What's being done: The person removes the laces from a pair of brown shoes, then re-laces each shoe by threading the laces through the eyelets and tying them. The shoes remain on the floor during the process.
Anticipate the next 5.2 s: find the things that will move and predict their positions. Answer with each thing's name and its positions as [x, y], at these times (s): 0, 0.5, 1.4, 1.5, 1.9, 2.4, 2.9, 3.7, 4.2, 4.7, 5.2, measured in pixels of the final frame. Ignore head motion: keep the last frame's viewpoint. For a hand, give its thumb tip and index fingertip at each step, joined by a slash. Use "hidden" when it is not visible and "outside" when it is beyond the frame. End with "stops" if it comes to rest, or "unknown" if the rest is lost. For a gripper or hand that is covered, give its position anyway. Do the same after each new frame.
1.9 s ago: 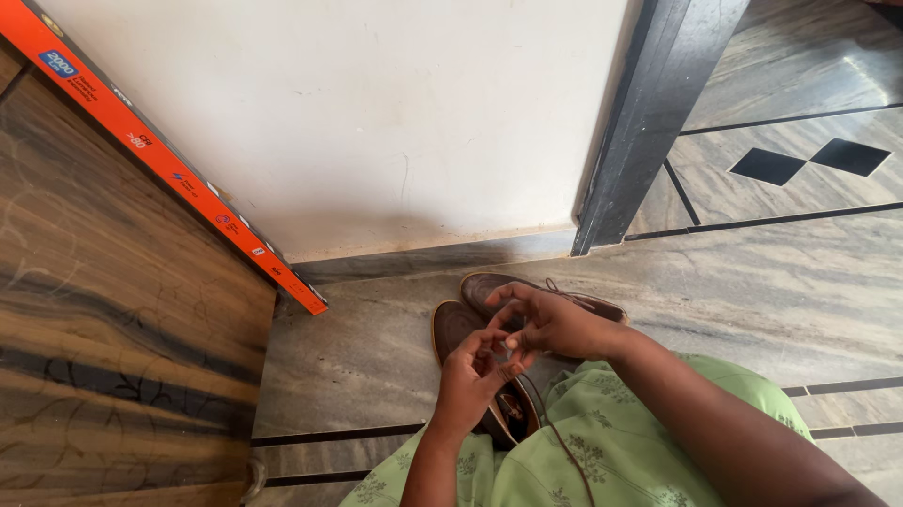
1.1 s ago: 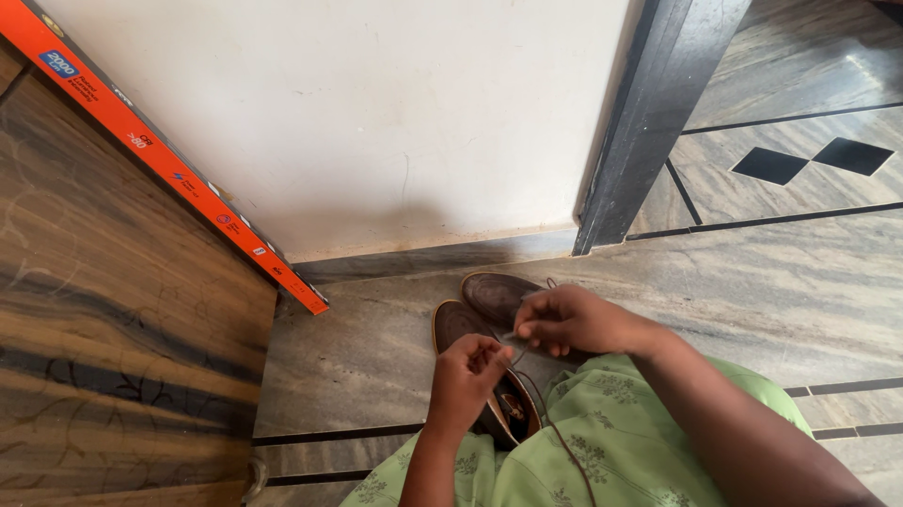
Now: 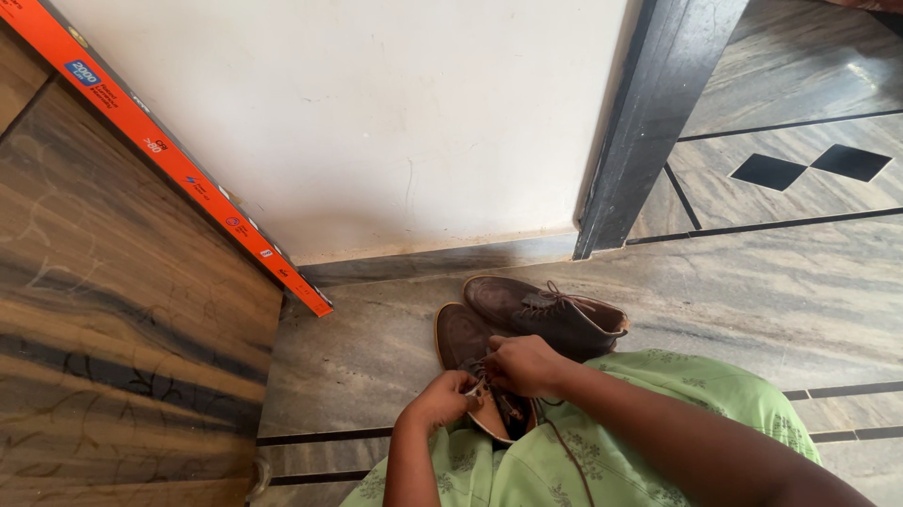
brown shoelace: [480, 375] [478, 375] [482, 373] [482, 371] [483, 365] [485, 369] [460, 382] [485, 368] stops
left hand: [481, 404]/[482, 397] [481, 402]/[482, 395] [444, 363]/[444, 378] [419, 351]/[424, 369] [430, 353]/[429, 355] [451, 391]/[448, 391] [327, 385]/[336, 392] [380, 348]/[362, 348] [477, 394]/[467, 396] [466, 410]/[452, 417] [364, 399]/[361, 406]
right hand: [496, 383]/[496, 375] [495, 383]/[494, 378] [491, 362]/[505, 352] [499, 343]/[512, 337] [498, 351]/[506, 345] [501, 340]/[501, 335] [504, 380]/[486, 369] [500, 357]/[507, 361] [525, 375]/[529, 375] [552, 378]/[546, 379] [521, 360]/[527, 351]

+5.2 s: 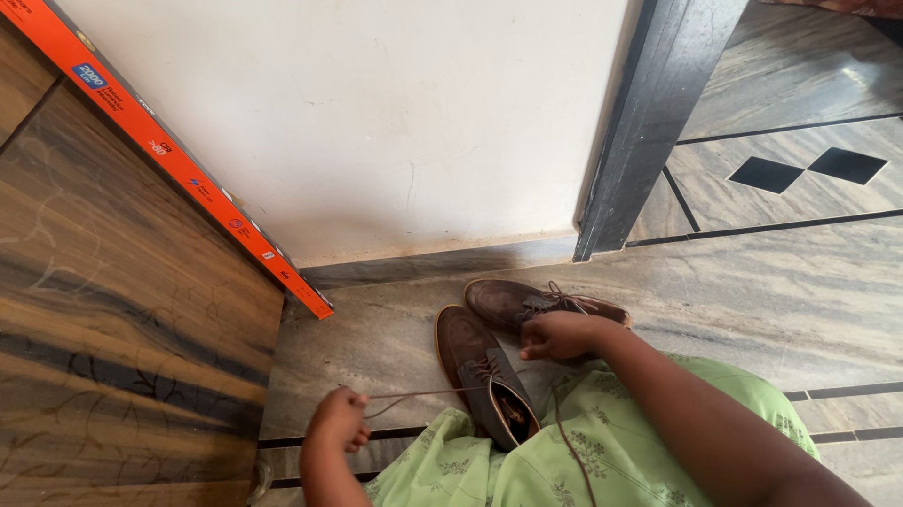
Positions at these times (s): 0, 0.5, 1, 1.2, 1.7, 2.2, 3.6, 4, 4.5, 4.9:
brown shoelace: [484, 373] [480, 374] [477, 377] [479, 374] [511, 367] [511, 372] [518, 356] [535, 360] [533, 364] [538, 392]
left hand: [364, 399]/[360, 406] [294, 359]/[282, 351] [233, 372]/[231, 362] [310, 346]/[306, 335] [501, 361]/[505, 346] [503, 377]/[503, 377] [503, 385]/[495, 363] [507, 389]/[496, 365] [503, 398]/[490, 370] [506, 396]/[490, 373]
right hand: [521, 360]/[527, 351] [520, 379]/[514, 370] [528, 375]/[524, 373] [529, 376]/[524, 373] [527, 379]/[522, 381] [527, 379]/[521, 378] [536, 308]/[534, 324] [703, 237]/[701, 260] [713, 268]/[701, 291] [523, 352]/[518, 355]

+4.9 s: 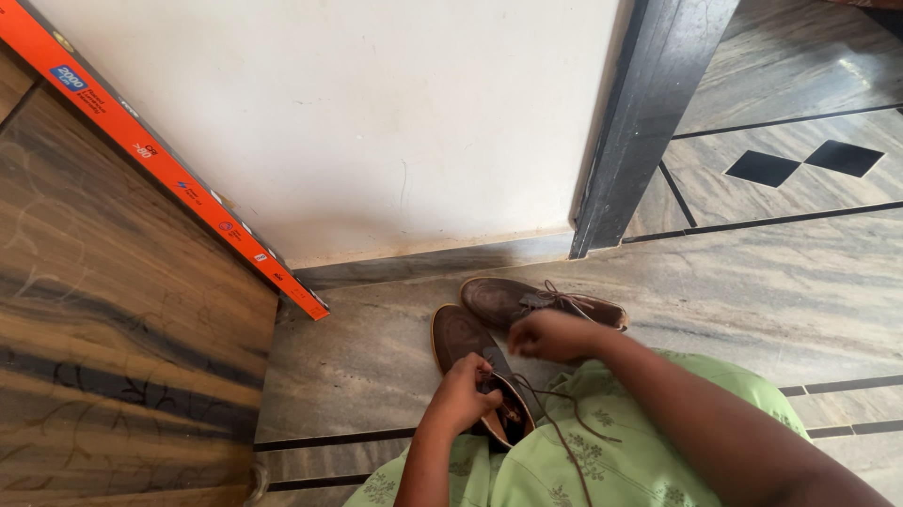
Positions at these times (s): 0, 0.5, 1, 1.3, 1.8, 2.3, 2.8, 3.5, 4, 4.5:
brown shoelace: [535, 392] [532, 385] [517, 366] [529, 384] [536, 395] [535, 382] [523, 362] [533, 370] [533, 372] [529, 378]
left hand: [503, 395]/[486, 373] [488, 403]/[474, 390] [490, 405]/[484, 374] [490, 405]/[483, 373] [492, 404]/[486, 379] [486, 397]/[478, 375] [503, 357]/[499, 356] [516, 353]/[530, 364] [509, 363]/[490, 364] [516, 388]/[475, 364]
right hand: [520, 352]/[514, 354] [518, 372]/[518, 372] [523, 367]/[514, 361] [519, 384]/[515, 378] [534, 394]/[528, 395] [520, 371]/[525, 372] [518, 319]/[507, 329] [512, 299]/[506, 291] [532, 309]/[524, 292] [500, 360]/[502, 368]

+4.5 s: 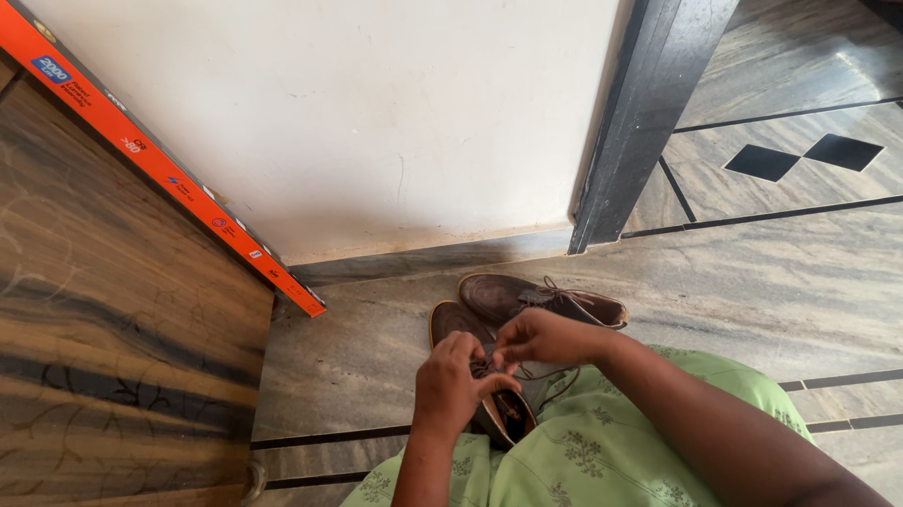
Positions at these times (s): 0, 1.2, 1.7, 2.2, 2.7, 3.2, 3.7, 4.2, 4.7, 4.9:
brown shoelace: [528, 376] [475, 370] [474, 368] [471, 375] [472, 380] [484, 366] stops
left hand: [515, 386]/[474, 362] [475, 380]/[472, 401] [469, 390]/[473, 390] [350, 351]/[363, 362] [299, 361]/[306, 372] [482, 392]/[474, 390] [464, 400]/[455, 413] [443, 407]/[424, 422] [359, 392]/[346, 405] [308, 365]/[305, 373]
right hand: [498, 357]/[501, 366] [489, 389]/[491, 381] [497, 387]/[486, 369] [520, 390]/[493, 365] [517, 390]/[491, 359] [515, 380]/[507, 362] [503, 367]/[522, 367] [527, 366]/[547, 369] [536, 330]/[553, 338] [562, 283]/[577, 296]

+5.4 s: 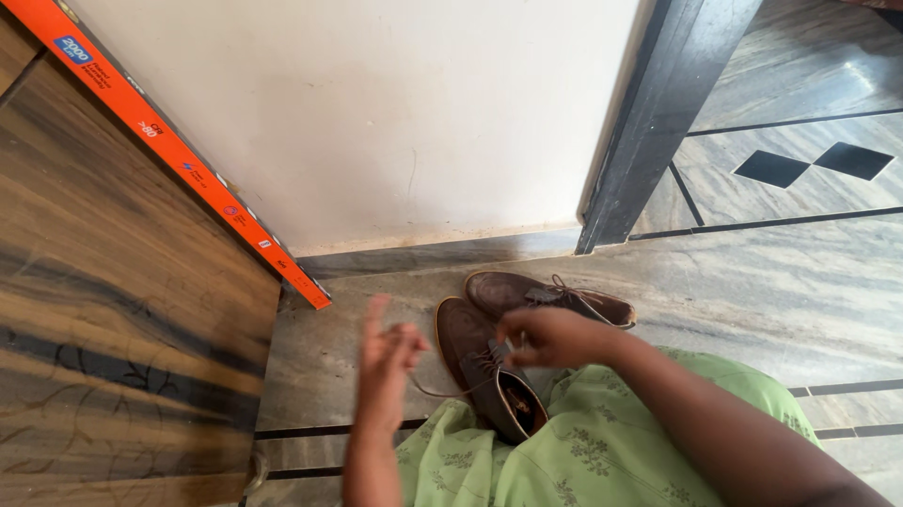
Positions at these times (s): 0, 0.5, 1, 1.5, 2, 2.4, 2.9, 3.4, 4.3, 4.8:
brown shoelace: [484, 365] [505, 361] [513, 360] [515, 357] [517, 356] [546, 330] [567, 314] [570, 319] [559, 332] [558, 311]
left hand: [410, 330]/[390, 300] [511, 365]/[506, 367] [515, 363]/[505, 372] [515, 361]/[508, 368] [516, 371]/[504, 364] [501, 379]/[500, 367] [507, 386]/[499, 366] [511, 386]/[499, 365] [563, 372]/[536, 349] [571, 365]/[565, 350]
right hand: [513, 365]/[506, 346] [521, 366]/[521, 353] [528, 360]/[525, 357] [526, 359]/[521, 361] [528, 348]/[526, 352] [622, 238]/[617, 253] [670, 208]/[672, 228] [696, 202]/[697, 226] [666, 269]/[659, 258] [655, 238]/[641, 198]

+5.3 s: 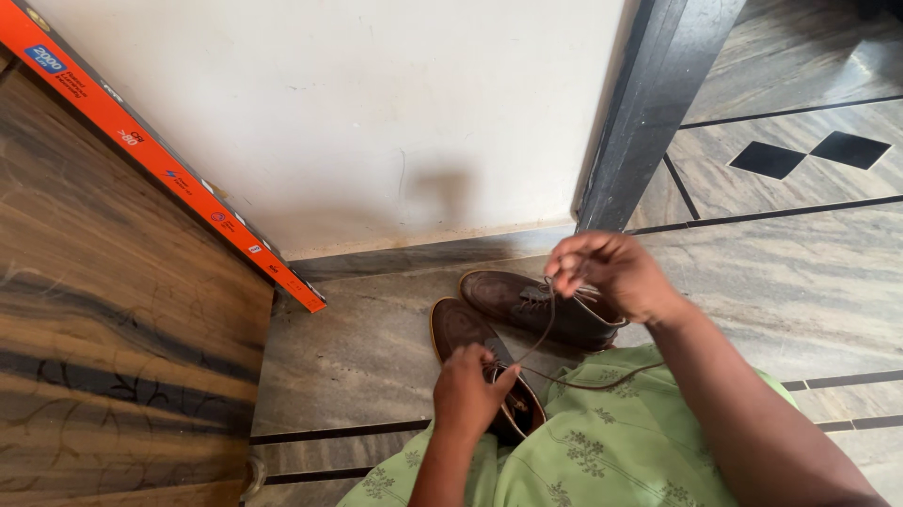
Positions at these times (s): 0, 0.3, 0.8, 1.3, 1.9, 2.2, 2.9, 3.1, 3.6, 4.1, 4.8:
brown shoelace: [523, 358] [497, 362] [480, 364] [475, 362] [477, 361] [476, 371] [486, 361] [483, 366] [481, 366] [484, 359] [486, 358]
left hand: [514, 371]/[489, 364] [485, 380]/[474, 386] [476, 377]/[480, 388] [474, 370]/[477, 386] [442, 347]/[448, 352] [349, 331]/[351, 333] [489, 382]/[484, 387] [477, 390]/[474, 403] [460, 393]/[460, 400] [465, 352]/[466, 346] [477, 343]/[475, 322]
right hand: [569, 260]/[552, 258] [493, 343]/[498, 340] [496, 379]/[497, 372] [492, 381]/[493, 372] [513, 390]/[484, 349] [519, 386]/[488, 334] [515, 366]/[531, 365] [531, 367]/[547, 372] [540, 359]/[560, 361] [502, 337]/[494, 337] [486, 339]/[492, 352]

